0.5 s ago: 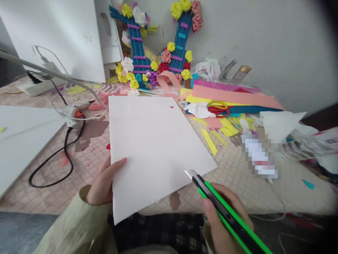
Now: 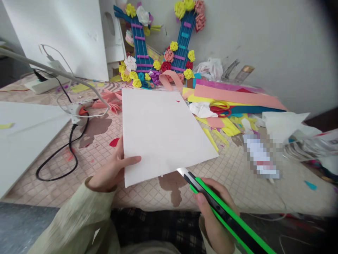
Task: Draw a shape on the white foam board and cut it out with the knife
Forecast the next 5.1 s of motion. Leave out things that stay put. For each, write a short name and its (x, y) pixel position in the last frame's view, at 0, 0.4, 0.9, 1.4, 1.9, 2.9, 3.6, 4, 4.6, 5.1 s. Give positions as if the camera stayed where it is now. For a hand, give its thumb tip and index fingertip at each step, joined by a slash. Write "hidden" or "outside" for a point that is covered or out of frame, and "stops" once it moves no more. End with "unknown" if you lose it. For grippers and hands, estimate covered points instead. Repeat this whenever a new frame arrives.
white foam board: (160, 133) (157, 129) (163, 121) (161, 124) (159, 126) (155, 123) stops
green utility knife: (223, 213) (214, 197) (198, 178) (190, 174) (185, 174) (180, 177) (190, 177) (192, 180) (189, 183) (191, 185)
left hand: (141, 153)/(136, 132) (132, 165)/(129, 145) (145, 156)/(136, 138) unknown
right hand: (197, 194)/(202, 182) (189, 183)/(195, 168) (173, 162)/(176, 150) (172, 166)/(175, 153) (169, 167)/(171, 155) (168, 169)/(166, 159) (174, 169)/(169, 159) (171, 168)/(166, 158) (171, 171)/(165, 164) (174, 172)/(168, 165)

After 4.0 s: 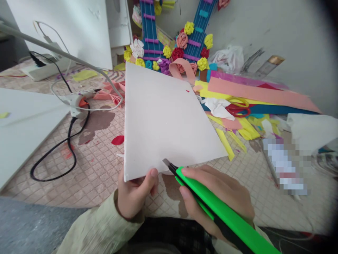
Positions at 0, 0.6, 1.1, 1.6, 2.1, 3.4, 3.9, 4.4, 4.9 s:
white foam board: (165, 122) (165, 121) (167, 121) (167, 121) (168, 121) (187, 139) (164, 125) (159, 126) (158, 127)
green utility knife: (219, 209) (215, 213) (218, 217) (224, 218) (227, 218) (241, 244) (294, 250) (256, 231) (252, 234)
left hand: (153, 170)/(150, 187) (154, 171)/(149, 175) (156, 170)/(150, 173) (155, 169)/(149, 171) (152, 169)/(149, 179) (150, 177)/(148, 154) (171, 176)/(165, 163) (171, 176)/(166, 164) (170, 177)/(166, 166)
right hand: (186, 184)/(182, 173) (187, 188)/(179, 179) (191, 190)/(183, 182) (196, 194)/(188, 185) (198, 196)/(191, 186) (210, 219)/(225, 188) (256, 210)/(246, 179) (207, 187)/(208, 179) (203, 188)/(205, 178)

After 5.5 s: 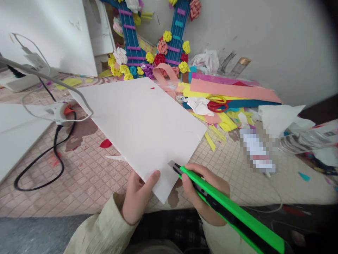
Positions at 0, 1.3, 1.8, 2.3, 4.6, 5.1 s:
white foam board: (145, 127) (158, 138) (127, 146) (123, 147) (120, 145) (120, 145)
green utility knife: (223, 207) (253, 202) (242, 203) (227, 192) (215, 208) (217, 211)
left hand: (156, 170)/(154, 162) (162, 173)/(157, 155) (170, 188)/(158, 168) (168, 185)/(158, 171) (167, 186)/(157, 172) (169, 186)/(160, 174)
right hand: (185, 176)/(185, 169) (216, 168)/(215, 162) (205, 169)/(207, 164) (193, 165)/(194, 160) (190, 174)/(190, 166) (191, 180)/(192, 170)

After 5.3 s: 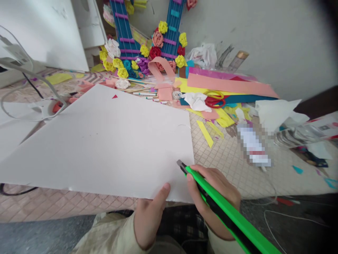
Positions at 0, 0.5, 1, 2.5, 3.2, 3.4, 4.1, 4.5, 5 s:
white foam board: (118, 144) (129, 143) (129, 141) (143, 145) (139, 145) (139, 146) (171, 160) (163, 147) (160, 145)
green utility knife: (224, 210) (250, 200) (263, 215) (259, 194) (243, 172) (207, 150) (301, 186) (220, 185) (202, 173)
right hand: (192, 178)/(191, 170) (200, 175)/(196, 169) (208, 181)/(206, 174) (217, 173)/(217, 163) (187, 156)/(187, 147) (171, 146)/(169, 139) (258, 165)/(245, 154) (183, 160)/(185, 153) (172, 149)/(173, 143)

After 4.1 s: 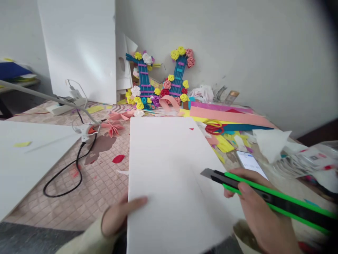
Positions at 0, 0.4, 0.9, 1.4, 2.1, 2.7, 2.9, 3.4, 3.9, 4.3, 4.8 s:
white foam board: (175, 178) (170, 166) (167, 164) stops
green utility knife: (272, 200) (216, 201) (201, 189) (198, 188) (196, 189) (196, 197) (196, 199) (196, 205) (193, 207) (191, 209) (190, 213)
left hand: (150, 198)/(151, 190) (150, 174)/(145, 162) (150, 173)/(144, 162) (148, 172)/(144, 162) (148, 174)/(143, 161) (146, 171)/(143, 162) stops
right hand: (240, 182)/(233, 174) (185, 177)/(187, 172) (176, 167)/(177, 162) (174, 168)/(175, 161) (173, 168)/(173, 162) (174, 172)/(173, 165) (174, 174)/(173, 167) (174, 178)/(173, 170) (174, 181)/(174, 172) (174, 186)/(172, 177) (175, 190)/(173, 180)

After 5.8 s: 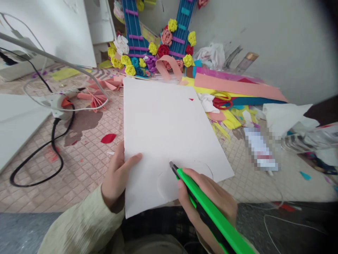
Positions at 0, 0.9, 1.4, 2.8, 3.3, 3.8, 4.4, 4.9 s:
white foam board: (165, 140) (160, 140) (161, 141) (164, 159) stops
green utility knife: (210, 210) (192, 204) (216, 204) (208, 145) (207, 155) (207, 154) (211, 151) (213, 150)
right hand: (186, 186)/(184, 173) (182, 177)/(174, 161) (196, 182)/(192, 161) (167, 142)/(166, 141) (167, 147)/(164, 145) (168, 147)/(164, 145) (173, 149)/(169, 148) (175, 150)/(172, 149)

